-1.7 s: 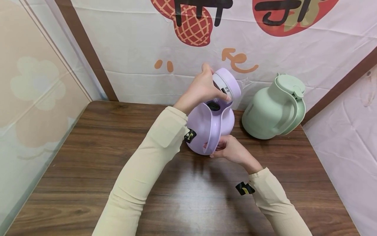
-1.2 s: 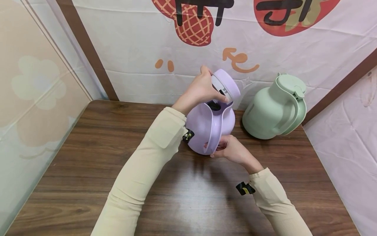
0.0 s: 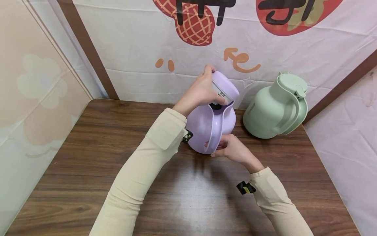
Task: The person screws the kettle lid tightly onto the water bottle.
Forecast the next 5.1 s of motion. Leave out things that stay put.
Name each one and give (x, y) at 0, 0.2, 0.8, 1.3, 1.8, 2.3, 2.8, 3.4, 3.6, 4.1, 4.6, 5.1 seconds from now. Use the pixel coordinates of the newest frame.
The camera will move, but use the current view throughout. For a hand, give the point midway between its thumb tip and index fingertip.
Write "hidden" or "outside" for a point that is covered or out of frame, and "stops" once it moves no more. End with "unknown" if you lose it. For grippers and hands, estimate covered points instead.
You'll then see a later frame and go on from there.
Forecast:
purple kettle lid: (224, 88) (223, 88) (223, 92) (222, 93) stops
left hand: (213, 87) (213, 87) (211, 92) (209, 94) (208, 95) (207, 96) (207, 97) (212, 96) (212, 97) (212, 95) (211, 93) (208, 95)

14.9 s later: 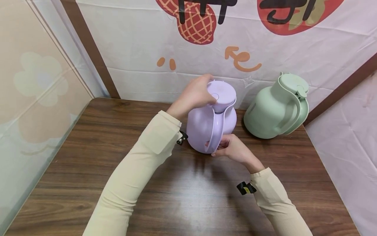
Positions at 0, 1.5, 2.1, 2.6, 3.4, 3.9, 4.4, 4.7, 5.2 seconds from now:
left hand: (206, 90) (198, 88) (201, 91) (207, 92) (211, 93) (209, 93) (206, 91) (205, 92) (208, 92)

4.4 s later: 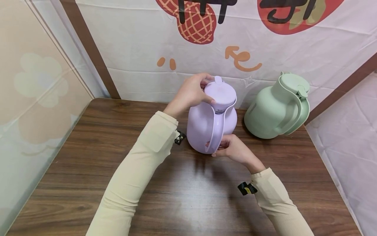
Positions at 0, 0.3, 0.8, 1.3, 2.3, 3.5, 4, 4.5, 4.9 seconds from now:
left hand: (206, 91) (205, 92) (209, 92) (214, 91) (207, 91) (209, 92) (212, 97) (211, 93) (208, 93)

